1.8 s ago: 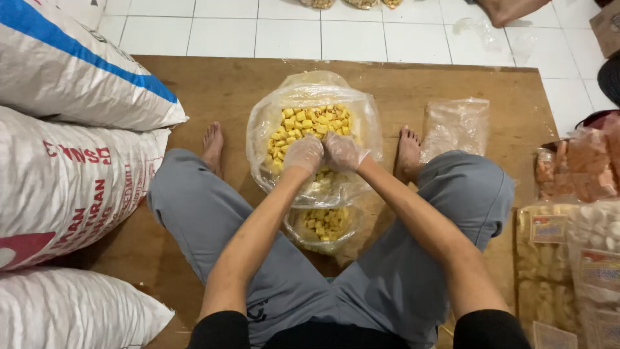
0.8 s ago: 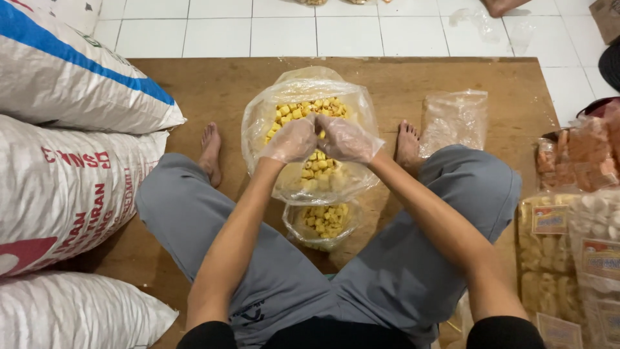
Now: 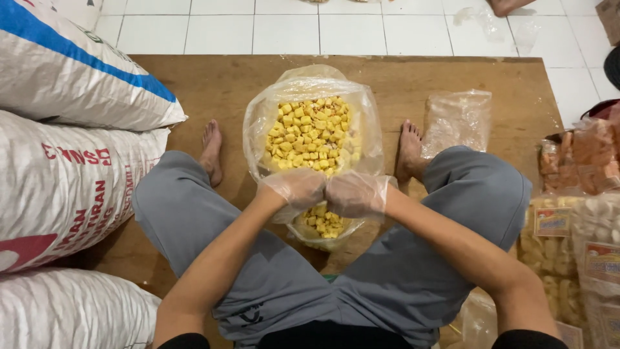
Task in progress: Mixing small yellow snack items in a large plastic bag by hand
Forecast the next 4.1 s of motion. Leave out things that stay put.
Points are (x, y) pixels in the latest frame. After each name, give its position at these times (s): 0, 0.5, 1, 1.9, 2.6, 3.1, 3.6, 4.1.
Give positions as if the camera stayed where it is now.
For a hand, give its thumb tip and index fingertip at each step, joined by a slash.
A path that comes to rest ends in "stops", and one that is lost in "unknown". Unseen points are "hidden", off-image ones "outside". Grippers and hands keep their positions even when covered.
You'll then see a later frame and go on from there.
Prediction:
handful of yellow snack pieces: (325, 194) (324, 172) (324, 153) (325, 141) (325, 138) (324, 149) (323, 157) (322, 142)
left hand: (331, 196)/(316, 200) (315, 186)/(306, 187) (317, 159)/(314, 162) (322, 151)/(319, 153) (326, 143)/(320, 142) (313, 187)/(306, 186) (318, 174)/(317, 172) (319, 150)/(314, 151)
right hand: (331, 202)/(334, 203) (332, 201)/(340, 199) (325, 166)/(324, 157) (325, 151)/(321, 144) (327, 152)/(327, 147) (335, 197)/(332, 191) (325, 167)/(329, 164) (323, 153)/(321, 149)

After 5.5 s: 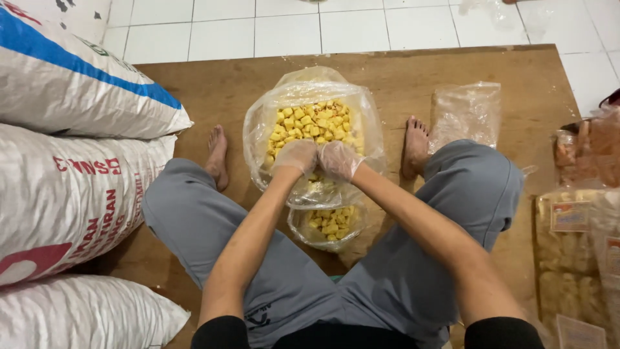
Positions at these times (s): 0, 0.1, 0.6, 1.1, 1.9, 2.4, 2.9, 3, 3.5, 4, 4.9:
handful of yellow snack pieces: (318, 153) (318, 152) (320, 140) (318, 124) (324, 139) (327, 145) (324, 140) (322, 147) (328, 187) (325, 171) (320, 148)
left hand: (312, 160)/(310, 161) (314, 161)/(311, 160) (316, 146)/(319, 140) (317, 125)/(325, 115) (309, 166)/(301, 166) (323, 168)/(319, 168) (319, 148)/(318, 149) (314, 157)/(314, 156) (321, 197)/(319, 198) (308, 168)/(304, 168) (313, 153)/(313, 156)
right hand: (309, 172)/(310, 160) (308, 171)/(310, 158) (305, 163)/(311, 146) (306, 142)/(315, 122) (332, 188)/(336, 181) (339, 145)/(335, 140) (327, 150)/(327, 146) (324, 157)/(323, 152) (331, 207)/(336, 200) (326, 184)/(329, 184) (317, 155)/(319, 147)

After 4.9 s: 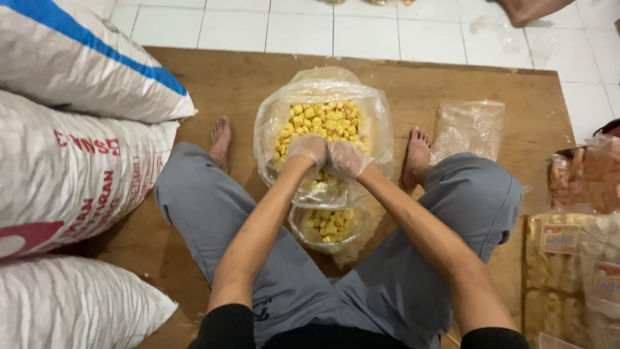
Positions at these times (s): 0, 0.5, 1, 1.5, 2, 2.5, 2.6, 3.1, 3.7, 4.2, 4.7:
handful of yellow snack pieces: (327, 150) (330, 151) (329, 146) (328, 142) (330, 140) (331, 136) (331, 138) (333, 178) (326, 156) (322, 141) (326, 130)
left hand: (321, 155)/(320, 157) (326, 163)/(318, 164) (319, 182)/(317, 183) (319, 155)/(313, 145) (325, 151)/(325, 147) (329, 139)/(322, 141) (332, 144)/(324, 147) (330, 188)/(317, 192) (318, 156)/(314, 155) (318, 148)/(316, 148) (308, 141)/(307, 139)
right hand: (323, 157)/(325, 149) (336, 169)/(330, 162) (330, 199)/(339, 193) (340, 145)/(330, 124) (337, 142)/(335, 136) (334, 144)/(334, 144) (334, 150)/(335, 148) (338, 195)/(340, 195) (332, 172)/(328, 151) (322, 153)/(321, 141) (325, 136)/(328, 129)

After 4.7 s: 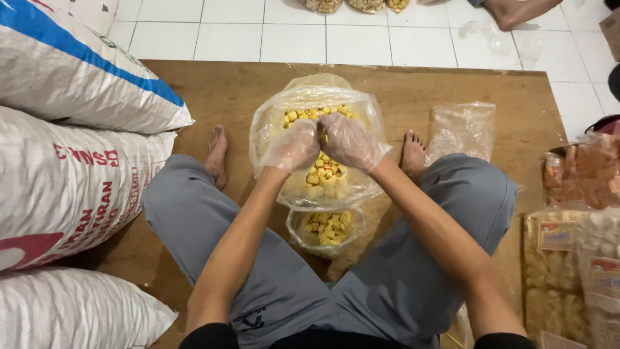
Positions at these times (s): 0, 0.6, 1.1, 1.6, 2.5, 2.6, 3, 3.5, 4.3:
handful of yellow snack pieces: (321, 136) (325, 159) (329, 171) (324, 199) (320, 155) (320, 152) (320, 150) (319, 140) hidden
left hand: (304, 147)/(302, 145) (328, 164)/(317, 165) (324, 194)/(323, 189) (316, 205)/(316, 206) (305, 168)/(303, 165) (308, 169)/(306, 166) (317, 158)/(315, 160) (317, 148)/(322, 140) (306, 176)/(303, 178)
right hand: (319, 141)/(322, 134) (330, 173)/(329, 165) (331, 184)/(332, 183) (339, 221)/(338, 216) (328, 159)/(335, 142) (324, 163)/(320, 143) (321, 159)/(322, 151) (322, 143)/(316, 140) (326, 202)/(329, 200)

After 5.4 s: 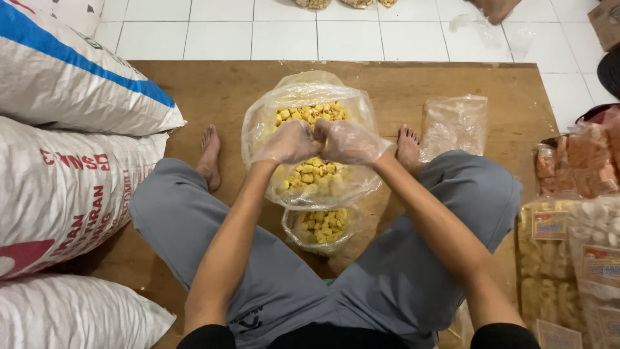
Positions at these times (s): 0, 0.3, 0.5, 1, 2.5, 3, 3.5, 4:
handful of yellow snack pieces: (316, 139) (322, 159) (319, 180) hidden (326, 199) (320, 169) (315, 146) (318, 133)
left hand: (320, 154)/(312, 159) (318, 178)/(312, 176) (310, 192)/(300, 194) (310, 167)/(305, 167) (324, 208)/(314, 208) (308, 171)/(301, 171) (312, 149)/(309, 155) (326, 126)/(307, 144)
right hand: (319, 159)/(317, 141) (325, 179)/(325, 165) (327, 202)/(323, 195) (339, 168)/(341, 162) (334, 211)/(331, 207) (332, 164)/(331, 155) (313, 150)/(315, 145) (310, 143)/(314, 131)

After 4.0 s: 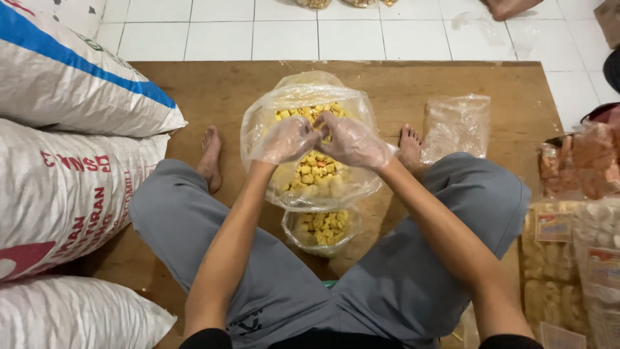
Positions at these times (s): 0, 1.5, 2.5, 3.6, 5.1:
handful of yellow snack pieces: (319, 133) (318, 147) (325, 133) (319, 156) (326, 151)
left hand: (327, 126)/(308, 144) (308, 149)/(310, 148) (323, 141)/(330, 127) (311, 166)/(308, 164) (333, 162)/(328, 149)
right hand: (311, 144)/(314, 131) (306, 170)/(305, 159) (318, 156)/(324, 139) (321, 164)/(322, 160) (322, 167)/(327, 151)

